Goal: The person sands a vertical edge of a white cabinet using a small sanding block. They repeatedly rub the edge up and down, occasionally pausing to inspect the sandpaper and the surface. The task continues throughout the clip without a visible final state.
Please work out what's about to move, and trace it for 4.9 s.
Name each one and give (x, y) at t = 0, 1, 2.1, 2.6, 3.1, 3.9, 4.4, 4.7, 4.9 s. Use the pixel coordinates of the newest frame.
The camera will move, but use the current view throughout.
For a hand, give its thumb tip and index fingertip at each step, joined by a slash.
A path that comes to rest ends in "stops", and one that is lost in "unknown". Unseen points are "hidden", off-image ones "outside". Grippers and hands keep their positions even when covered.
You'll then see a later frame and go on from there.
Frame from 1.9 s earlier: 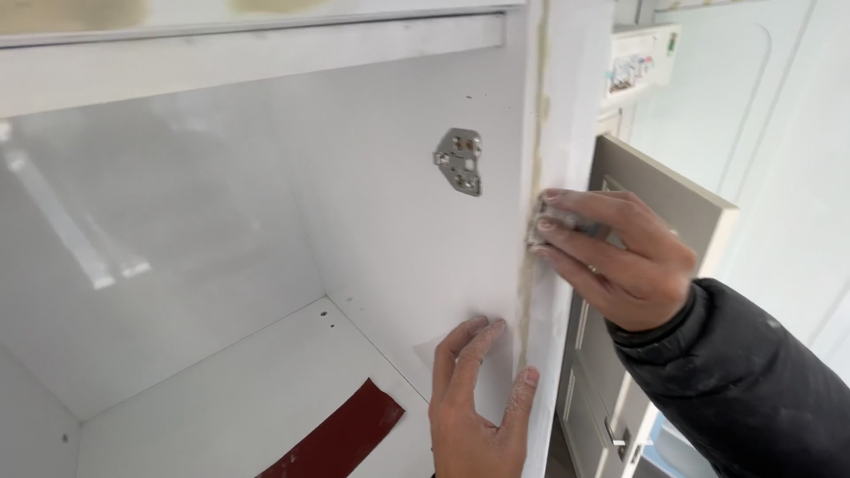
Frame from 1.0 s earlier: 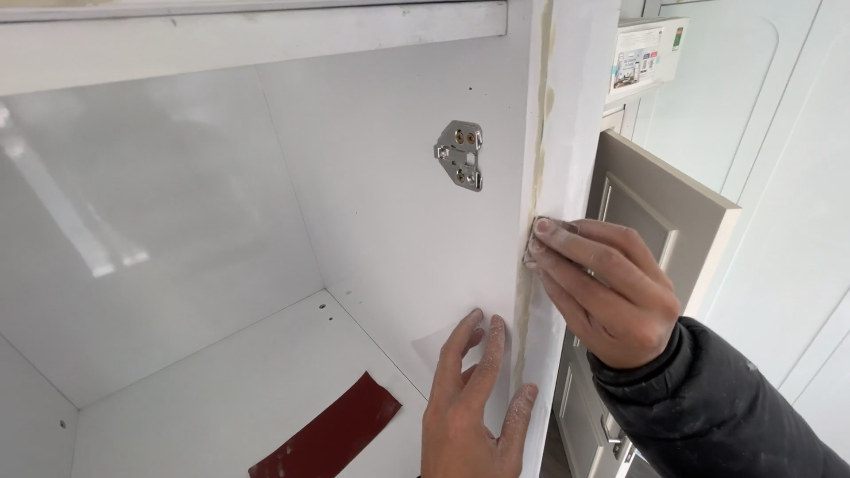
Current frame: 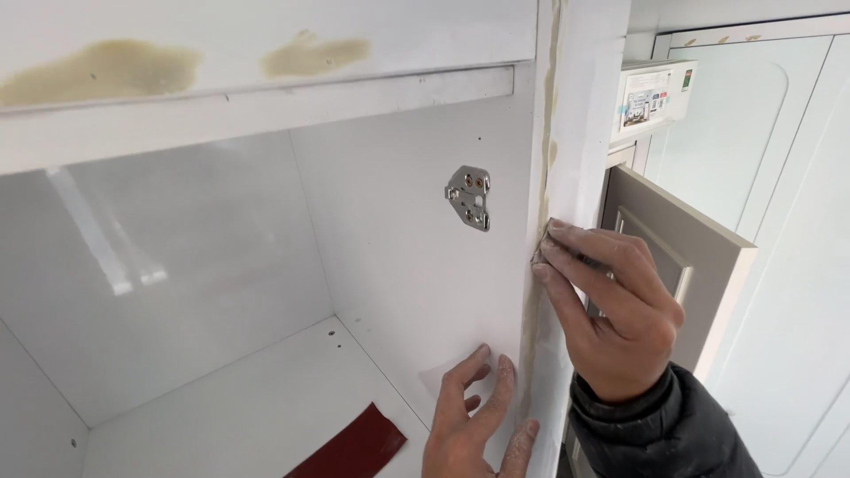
small folded sandpaper block: (550, 247) (573, 256) (577, 255) (575, 269) (573, 261) (571, 267) (564, 285) (561, 282) (563, 263)
right hand: (543, 257)/(545, 251) (546, 259)/(588, 233) (555, 253)/(558, 260) (555, 266)/(555, 275) (546, 253)/(561, 272) (542, 260)/(563, 294) (534, 278)/(554, 299) (532, 276)/(551, 294) (534, 255)/(558, 275)

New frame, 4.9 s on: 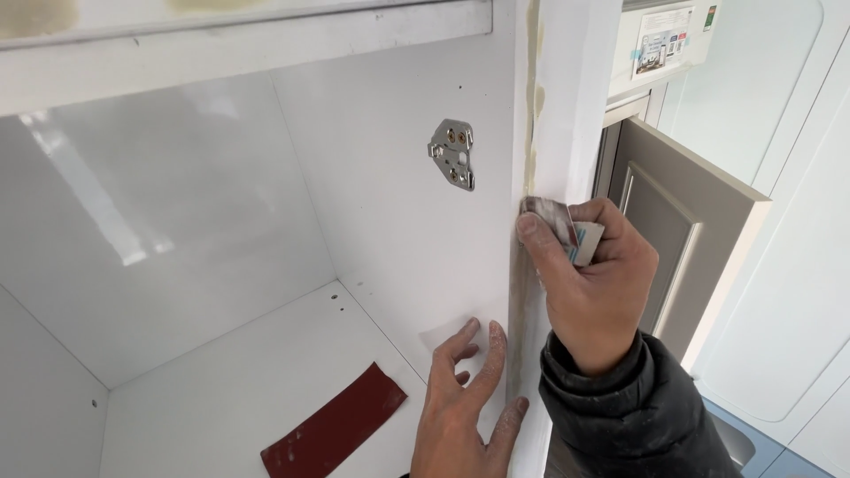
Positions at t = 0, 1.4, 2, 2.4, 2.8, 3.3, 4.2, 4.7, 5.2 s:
small folded sandpaper block: (562, 227) (561, 283) (560, 277) (565, 270) (569, 245) (558, 282) (569, 269) (561, 293) (564, 286)
left hand: (522, 401)/(502, 329) (517, 400)/(506, 329) (501, 402)/(506, 327) stops
right hand: (531, 219)/(556, 240) (531, 277)/(548, 303) (531, 270)/(548, 299) (534, 260)/(553, 299) (545, 234)/(559, 264) (530, 274)/(552, 315) (543, 260)/(559, 293) (535, 284)/(548, 314) (539, 278)/(561, 314)

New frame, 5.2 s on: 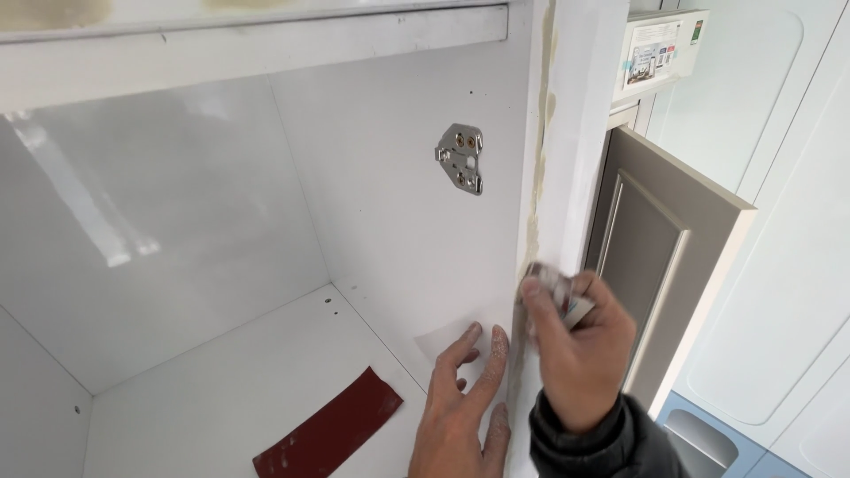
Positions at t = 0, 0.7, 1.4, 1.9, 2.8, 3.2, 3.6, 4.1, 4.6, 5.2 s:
small folded sandpaper block: (556, 291) (555, 299) (559, 262) (552, 295) (557, 299) (565, 263) (556, 285) (560, 271) (554, 310) (556, 315)
left hand: (493, 410)/(501, 335) (435, 372)/(491, 304) (438, 368)/(489, 306) (434, 373)/(489, 304) (438, 373)/(496, 308) (438, 373)/(496, 312) (436, 377)/(492, 310) (436, 376)/(496, 312) (440, 383)/(496, 310) (451, 374)/(495, 306)
right hand: (532, 282)/(553, 318) (525, 292)/(547, 319) (533, 256)/(554, 277) (526, 295)/(553, 310) (531, 296)/(556, 315) (538, 259)/(566, 275) (528, 281)/(554, 302) (533, 266)/(560, 278) (529, 304)/(553, 325) (530, 311)/(556, 335)

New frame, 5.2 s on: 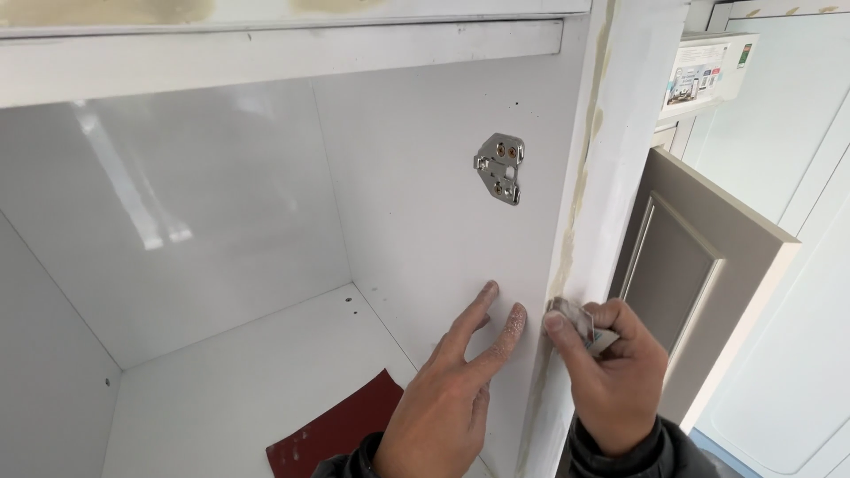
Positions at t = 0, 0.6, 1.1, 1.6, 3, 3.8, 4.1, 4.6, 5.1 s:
small folded sandpaper block: (582, 325) (606, 267) (607, 253) (599, 280) (529, 477) outside (564, 468) (591, 427) (596, 313)
left hand: (472, 374)/(522, 310) (475, 383)/(527, 319) (477, 375)/(528, 318) (475, 383)/(528, 311) (511, 472)/(515, 477) outside outside/(547, 457) (568, 434)/(564, 424) (519, 371)/(526, 336)
right hand: (555, 319)/(580, 346) (572, 260)/(603, 276) (576, 246)/(608, 268) (570, 277)/(600, 300) outside outside (568, 464)/outside (571, 433)/(567, 426) (568, 312)/(578, 301)

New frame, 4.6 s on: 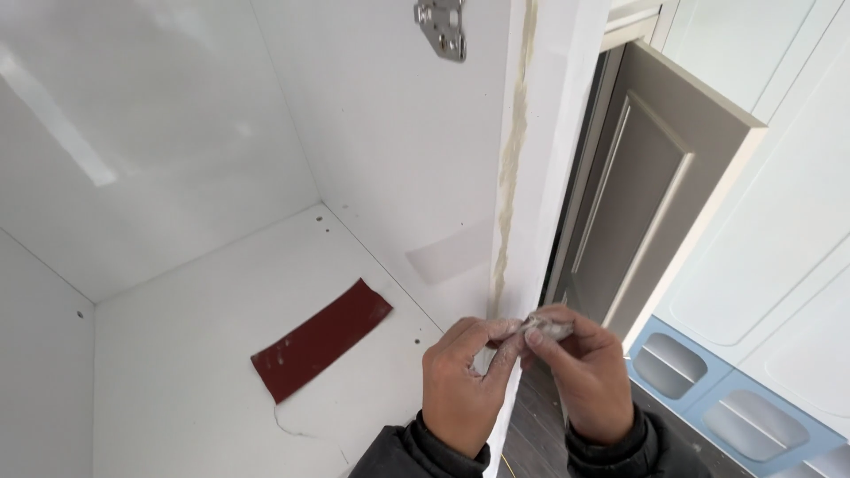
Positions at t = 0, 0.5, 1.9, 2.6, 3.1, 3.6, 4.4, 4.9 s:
small folded sandpaper block: (545, 328) (551, 221) (566, 197) (573, 166) (566, 189) (577, 171) (585, 150) (586, 155)
left hand: (522, 336)/(518, 328) (475, 284)/(481, 250) (485, 299)/(494, 270) (481, 303)/(496, 274) (492, 308)/(497, 269) (498, 314)/(499, 275) (506, 322)/(498, 271) (509, 325)/(503, 275)
right hand: (528, 335)/(524, 329) (523, 223)/(534, 211) (535, 198)/(555, 198) (542, 163)/(553, 173) (536, 180)/(553, 194) (547, 162)/(557, 178) (555, 131)/(573, 166) (554, 139)/(571, 162)

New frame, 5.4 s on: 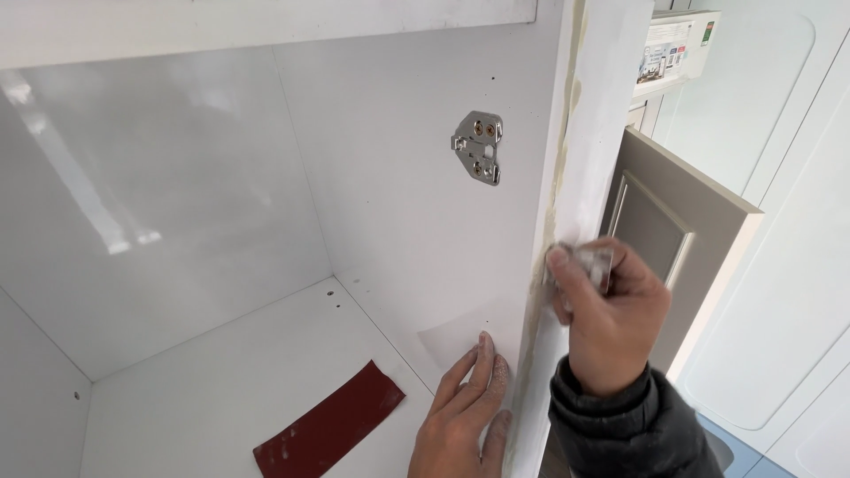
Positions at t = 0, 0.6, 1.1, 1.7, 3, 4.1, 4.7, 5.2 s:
small folded sandpaper block: (584, 267) (579, 273) (593, 231) (580, 268) (563, 310) (560, 314) (559, 318) (575, 279)
left hand: (499, 413)/(508, 359) (472, 403)/(509, 355) (468, 408)/(506, 366) (478, 403)/(507, 363) (468, 411)/(507, 364) (471, 411)/(506, 362) (470, 411)/(509, 366) (493, 414)/(505, 367)
right hand: (555, 251)/(566, 276) (552, 259)/(573, 297) (561, 217)/(581, 246) (551, 255)/(567, 280) (535, 297)/(554, 321) (530, 302)/(558, 336) (530, 306)/(558, 340) (547, 263)/(578, 306)

